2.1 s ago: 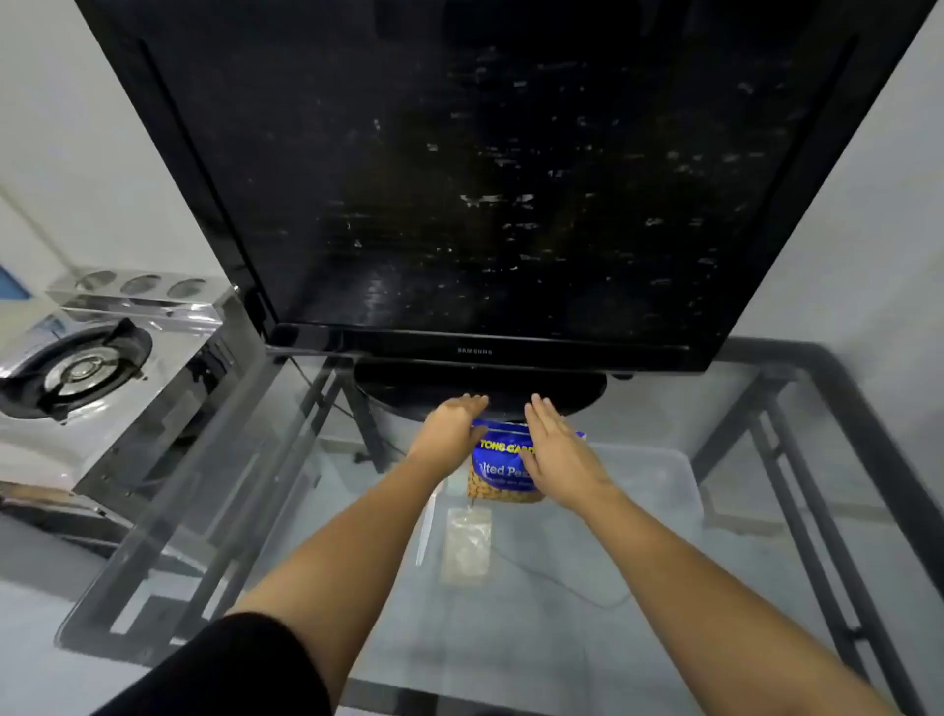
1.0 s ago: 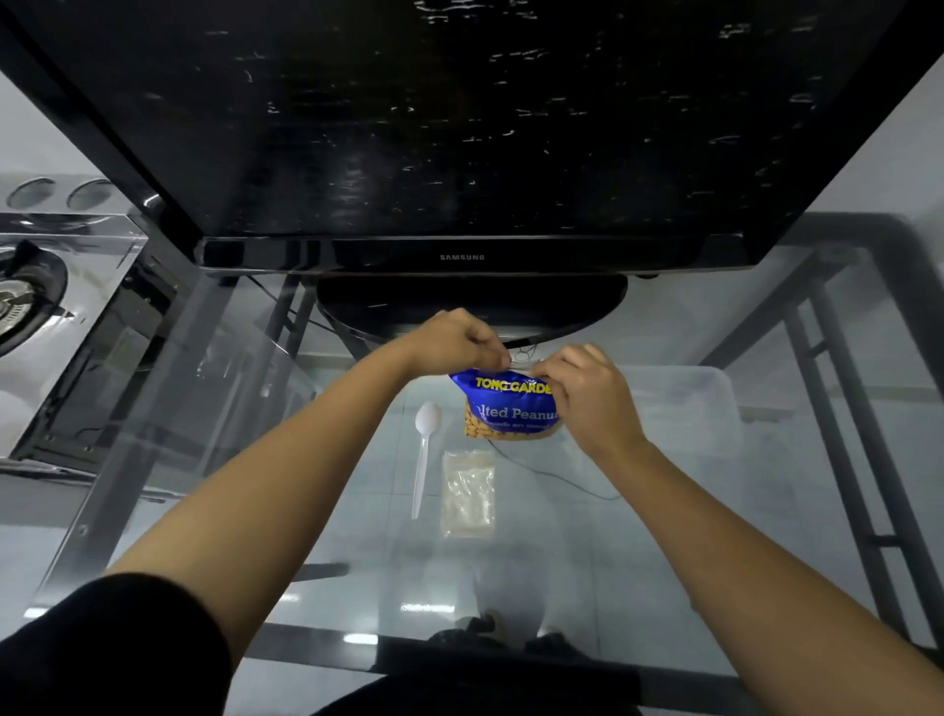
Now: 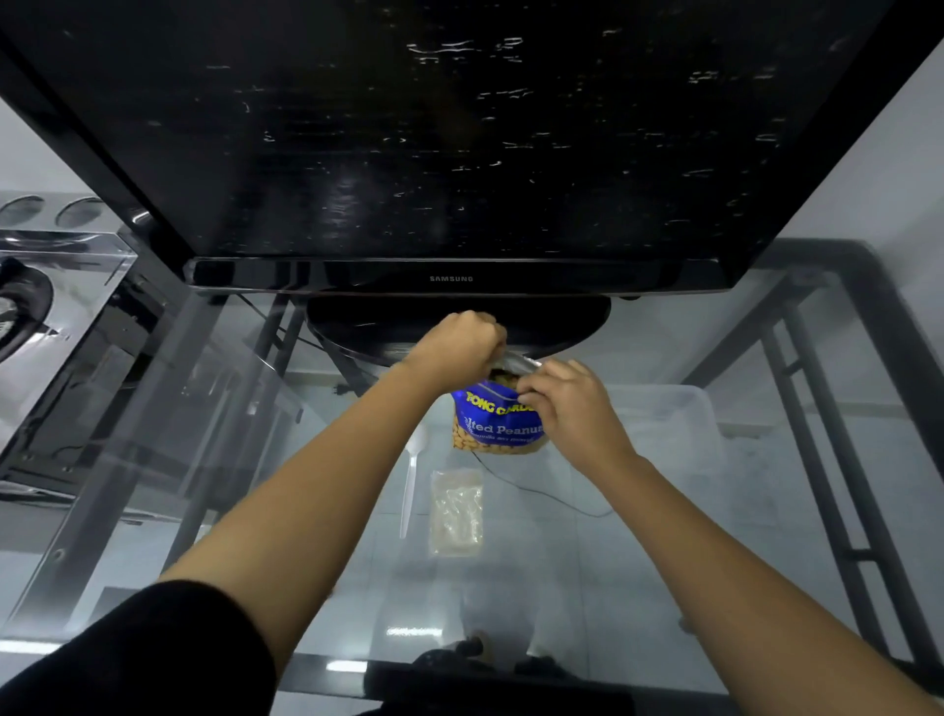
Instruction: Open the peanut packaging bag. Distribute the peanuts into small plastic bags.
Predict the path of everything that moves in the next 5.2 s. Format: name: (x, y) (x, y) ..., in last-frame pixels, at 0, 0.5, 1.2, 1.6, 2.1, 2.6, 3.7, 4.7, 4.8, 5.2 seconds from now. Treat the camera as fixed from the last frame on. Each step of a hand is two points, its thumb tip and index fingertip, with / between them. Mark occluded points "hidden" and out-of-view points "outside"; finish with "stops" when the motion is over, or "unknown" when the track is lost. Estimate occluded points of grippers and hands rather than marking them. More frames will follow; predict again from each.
white plastic spoon: (410, 478) (410, 478) (409, 470) (389, 421) (465, 352) (459, 363) stops
small clear zip bag: (457, 512) (457, 512) (457, 512) (457, 512) (457, 512) (457, 512) (477, 474) (508, 422) (504, 422) (521, 411)
left hand: (497, 344)/(495, 344) (484, 365)/(487, 350) (415, 476)/(391, 474) (383, 437)/(385, 445) (459, 322)/(455, 322) (425, 367)/(409, 355) (435, 443)/(450, 449) (449, 403)/(460, 413) (455, 403)/(468, 412) (483, 385)/(487, 392)
right hand: (523, 392)/(523, 389) (533, 376)/(535, 357) (527, 381)/(541, 347) (527, 381)/(540, 348) (526, 382)/(540, 345) (538, 405)/(549, 369) (487, 488)/(499, 461) (509, 426)/(541, 356) (482, 456)/(512, 363) (486, 435)/(507, 374)

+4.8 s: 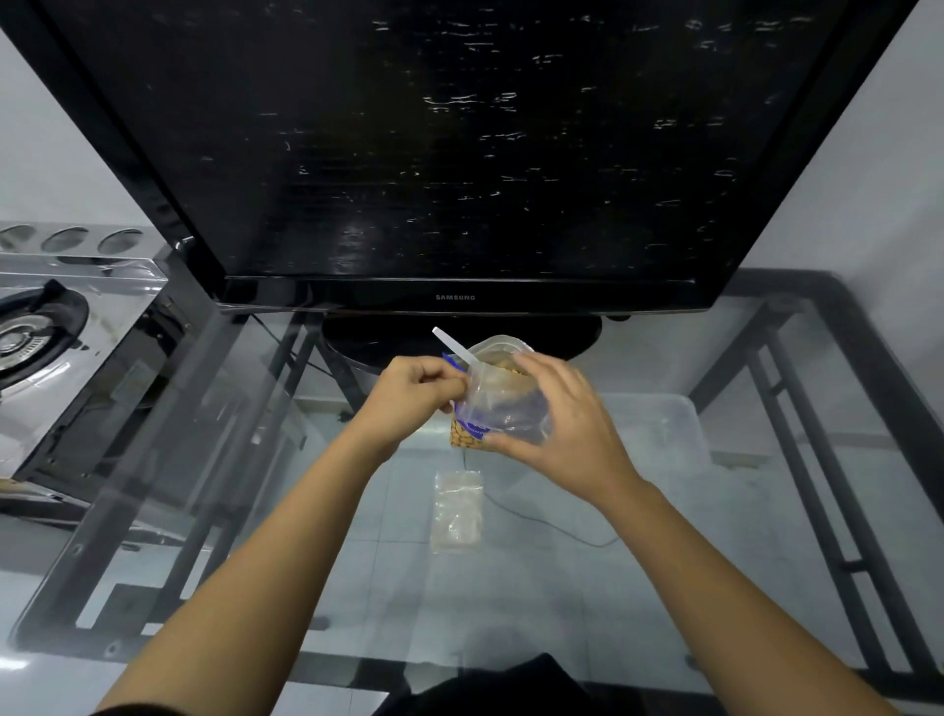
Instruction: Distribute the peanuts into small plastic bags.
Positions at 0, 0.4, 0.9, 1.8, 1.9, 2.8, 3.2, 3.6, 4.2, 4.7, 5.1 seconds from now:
white plastic spoon: (463, 353) (463, 353) (468, 331) (459, 355) (451, 339) (467, 308) (474, 362) (474, 360) (463, 305) (513, 261) (483, 356)
small clear zip bag: (504, 403) (520, 395) (557, 386) (560, 368) (554, 363) (554, 349) (558, 376) (556, 375) (537, 358) (526, 358) (565, 381)
left hand: (461, 390)/(473, 395) (486, 374)/(490, 381) (459, 295)/(452, 319) (417, 323)/(425, 333) (411, 310)/(420, 317) (453, 272)/(457, 292) (460, 337)/(466, 353) (436, 332)/(447, 345) (425, 268)/(438, 278) (502, 216)/(502, 240) (462, 320)/(467, 337)
right hand: (485, 434)/(511, 354) (488, 418)/(507, 366) (521, 396)/(539, 366) (530, 381)/(550, 349) (526, 378)/(548, 347) (527, 353)/(553, 330) (531, 371)/(552, 352) (528, 377)/(548, 352) (506, 369)/(533, 337) (525, 359)/(541, 318) (572, 384)/(573, 360)

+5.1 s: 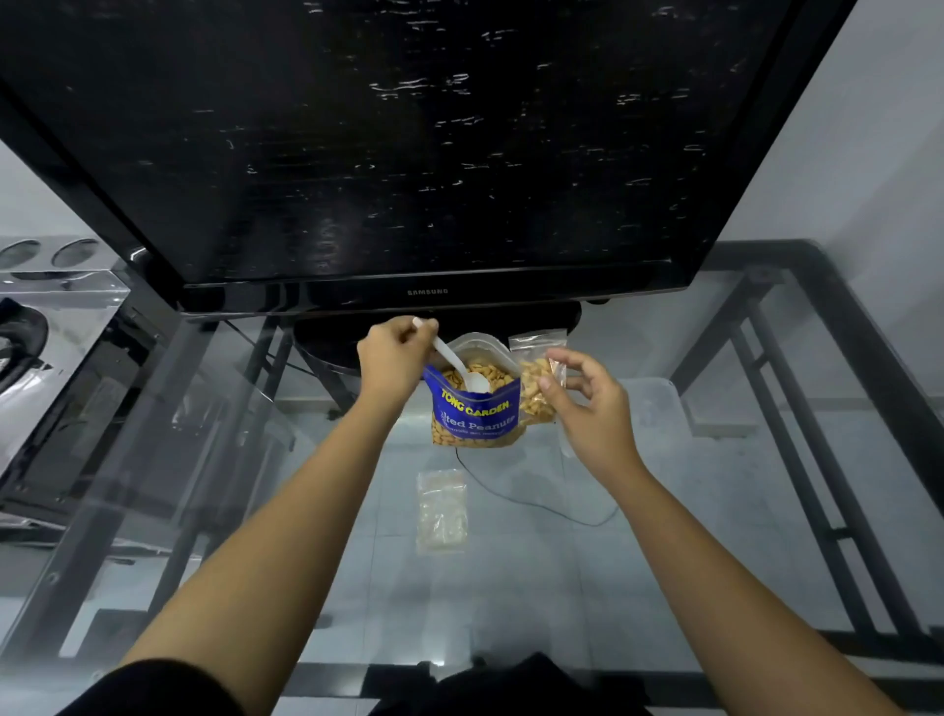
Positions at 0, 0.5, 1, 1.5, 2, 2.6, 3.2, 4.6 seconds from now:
small clear zip bag: (538, 376) (582, 495) (599, 522) stops
small clear zip bag: (443, 509) (443, 509) (445, 510) (484, 462) (484, 410) (491, 377) (507, 369) (540, 373)
left hand: (431, 319)/(437, 336) (432, 465)/(432, 454) (434, 484)/(432, 478) (428, 437)/(450, 439) (441, 393)/(448, 398) (452, 368)/(462, 372) (447, 340)/(445, 339) (405, 329)/(414, 331)
right hand: (546, 378)/(546, 353) (589, 495)/(590, 467) (601, 515)/(604, 494) (489, 470)/(504, 440) (506, 403)/(518, 350) (469, 415)/(491, 325) (483, 394)/(500, 345) (510, 392)/(529, 353)

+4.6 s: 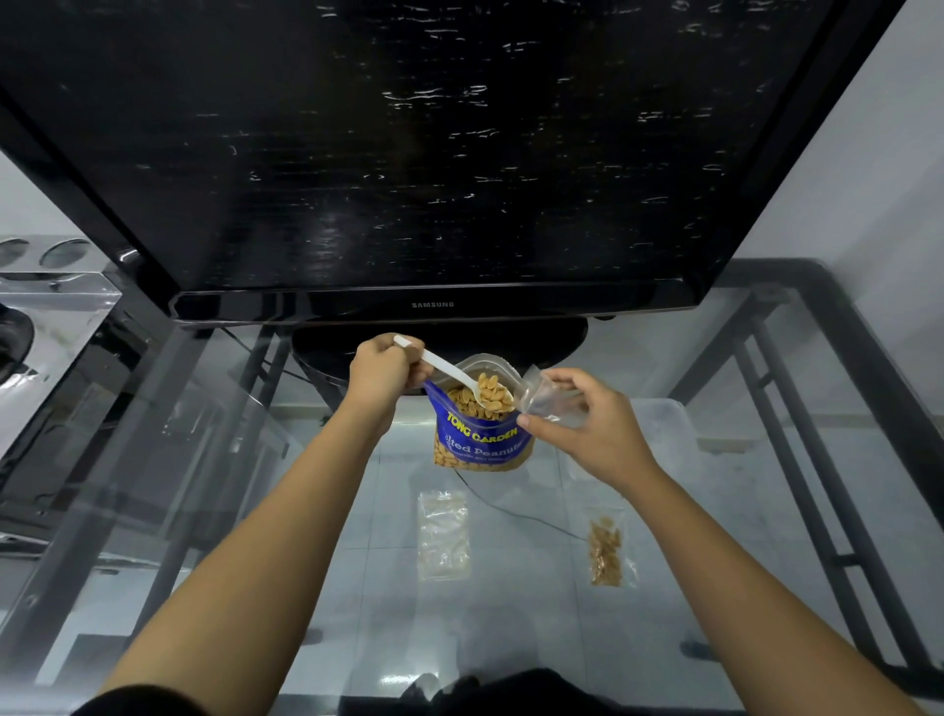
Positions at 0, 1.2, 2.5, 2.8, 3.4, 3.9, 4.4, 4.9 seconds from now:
white plastic spoon: (453, 372) (471, 299) (440, 374) (438, 335) (455, 277) (444, 383) stops
small clear zip bag: (553, 399) (518, 372) (551, 386) (523, 379) (520, 380) (561, 494) (581, 546) (593, 559)
left hand: (411, 347)/(420, 348) (447, 254)/(458, 263) (389, 355)/(401, 353) (386, 309)/(399, 305) (416, 236)/(426, 246) (419, 384)/(386, 367) (428, 513)/(426, 495) (439, 514)/(432, 511)
right hand: (522, 417)/(541, 375) (487, 371)/(517, 337) (521, 400)/(546, 365) (496, 394)/(521, 356) (526, 384)/(541, 345) (563, 502)/(563, 468) (586, 555)/(585, 524) (596, 556)/(602, 521)

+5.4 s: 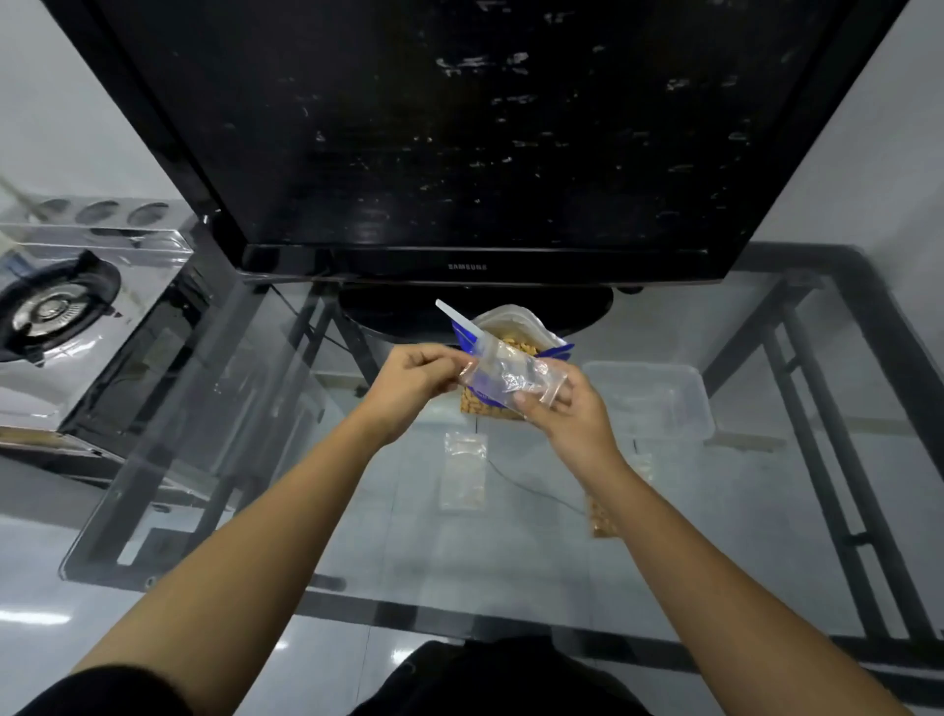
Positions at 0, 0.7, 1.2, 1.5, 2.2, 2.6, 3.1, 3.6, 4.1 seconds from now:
white plastic spoon: (469, 326) hidden hidden hidden (481, 337) (488, 312) (488, 332) (472, 329) (500, 271)
small clear zip bag: (513, 375) (529, 325) (524, 319) (527, 316) (572, 300) (571, 337) (571, 339) (572, 322) (540, 304)
left hand: (460, 370)/(478, 371) (483, 323)/(489, 325) (474, 317)/(483, 321) (491, 322)/(502, 324) (467, 291)/(444, 280) (488, 288)/(488, 294) (466, 304)/(473, 315) (436, 297)/(443, 306) (489, 224)/(493, 239)
right hand: (516, 395)/(533, 365) (544, 328)/(545, 332) (583, 310)/(596, 278) (499, 349)/(524, 280) (544, 324)/(564, 291) (544, 346)/(560, 330) (547, 350)/(561, 333) (546, 342)/(567, 314) (512, 324)/(535, 295)

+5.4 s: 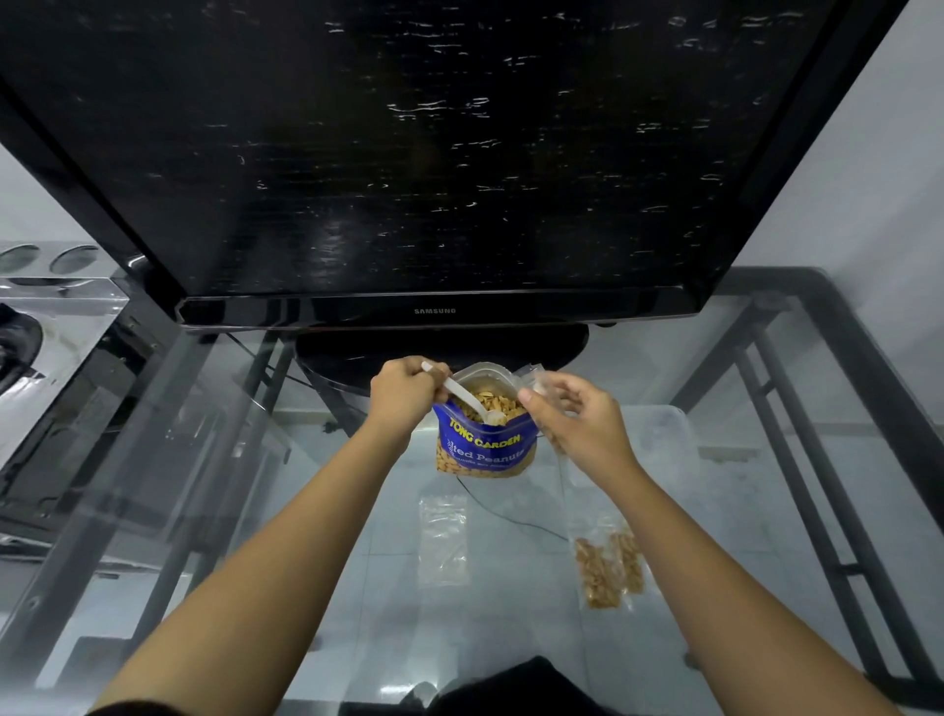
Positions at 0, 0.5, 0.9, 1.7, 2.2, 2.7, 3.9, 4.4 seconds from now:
white plastic spoon: (463, 394) (456, 388) (432, 355) (453, 284) (447, 396) stops
small clear zip bag: (546, 394) (552, 386) (526, 393) (543, 401) (564, 543) (569, 563) (580, 599) (580, 599)
small clear zip bag: (443, 539) (443, 539) (443, 539) (443, 539) (443, 539) (446, 542) (462, 470) (471, 513)
left hand: (436, 365)/(447, 374) (416, 358)/(423, 368) (389, 321)/(400, 328) (420, 242)/(432, 262) (410, 406)/(395, 402) (431, 512)/(428, 492) (426, 432)/(432, 439) (435, 493)/(434, 492)
right hand: (527, 392)/(538, 375) (527, 389)/(545, 370) (504, 409)/(525, 370) (553, 397)/(572, 370) (561, 543)/(558, 504) (574, 559)/(574, 537) (483, 464)/(502, 472) (481, 512)/(494, 502)

